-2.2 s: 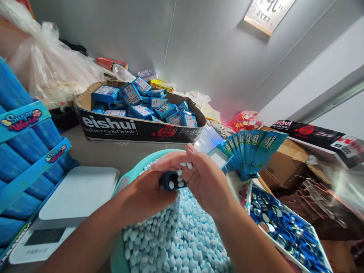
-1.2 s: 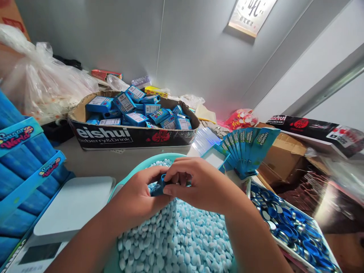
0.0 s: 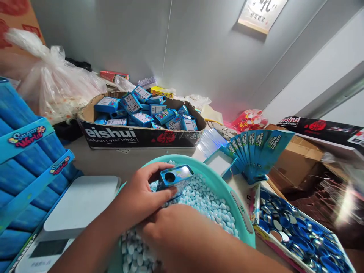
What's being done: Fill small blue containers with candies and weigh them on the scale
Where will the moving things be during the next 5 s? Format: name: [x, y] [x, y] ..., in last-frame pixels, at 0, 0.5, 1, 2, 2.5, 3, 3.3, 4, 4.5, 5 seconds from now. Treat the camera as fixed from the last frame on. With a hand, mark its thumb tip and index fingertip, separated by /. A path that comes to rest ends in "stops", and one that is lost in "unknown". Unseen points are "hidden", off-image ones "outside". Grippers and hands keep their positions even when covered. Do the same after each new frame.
small blue candy tin: [173, 178] [178, 184] [166, 189] [169, 187] [178, 182] [88, 160] [79, 190] [78, 196] stops
left hand: [179, 189]/[174, 168] [176, 198]/[182, 172] [180, 198]/[186, 177] [178, 196]/[186, 172] [177, 193]/[185, 172] [92, 177]/[86, 161] [77, 193]/[67, 196] [46, 189]/[25, 188] [44, 189]/[31, 187] [36, 191]/[22, 192]

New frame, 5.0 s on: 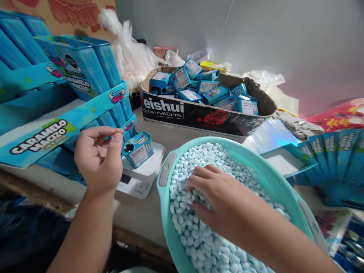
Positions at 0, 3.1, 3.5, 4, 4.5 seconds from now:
left hand: [122, 134]/[114, 132] [178, 227]/[169, 229] [186, 213]/[183, 221] [184, 217]/[177, 217] [182, 223]/[170, 226]
right hand: [195, 200]/[191, 199] [207, 183]/[204, 171] [206, 179]/[207, 183] [209, 177]/[211, 176] [212, 178]/[212, 173]

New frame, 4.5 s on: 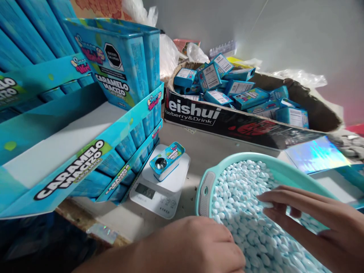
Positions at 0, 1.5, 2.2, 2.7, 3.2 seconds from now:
small blue candy tin: [167, 161] [195, 160] [191, 145] [168, 157] [168, 157]
left hand: outside [201, 170]/[208, 141] [207, 159]/[197, 131] [210, 187]/[212, 172] outside
right hand: [267, 213]/[261, 202] [290, 169]/[253, 181] [310, 196]/[271, 208] [256, 210]/[240, 204] [256, 192]/[255, 198]

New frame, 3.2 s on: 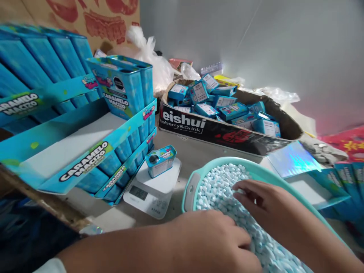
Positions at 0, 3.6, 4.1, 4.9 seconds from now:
left hand: outside/[233, 266] outside/[218, 269] outside outside
right hand: [234, 191]/[235, 197] [169, 152]/[166, 157] [198, 169]/[190, 173] [190, 175]/[183, 159]

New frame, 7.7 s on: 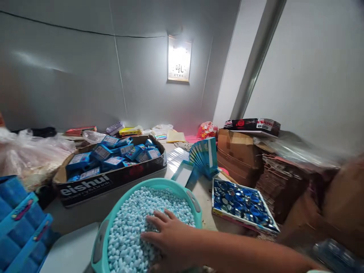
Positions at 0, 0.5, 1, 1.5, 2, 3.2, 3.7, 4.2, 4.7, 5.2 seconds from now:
small blue candy tin: hidden hidden [154, 145] [138, 192] [136, 196] [157, 190] [159, 193] [158, 197] [158, 199] [161, 198]
handful of pale blue candies: hidden hidden hidden hidden hidden [163, 190] [158, 178] [157, 183] [155, 183] [160, 183]

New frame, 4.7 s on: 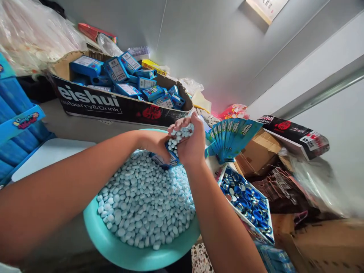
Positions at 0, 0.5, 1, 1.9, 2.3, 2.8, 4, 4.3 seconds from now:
handful of pale blue candies: [180, 136] [190, 138] [175, 144] hidden hidden hidden hidden hidden
left hand: [167, 159]/[178, 149] [169, 167]/[179, 159] [167, 164]/[170, 156] [167, 165]/[179, 157] [166, 166]/[178, 159] [163, 166]/[180, 158] [164, 164]/[176, 156] [164, 163]/[175, 157]
right hand: [193, 112]/[186, 128] [196, 120]/[189, 138] [187, 126]/[178, 131] [193, 149]/[187, 142] [178, 151]/[169, 151] [186, 158]/[181, 156] [150, 210]/[153, 174] [158, 188]/[157, 181]

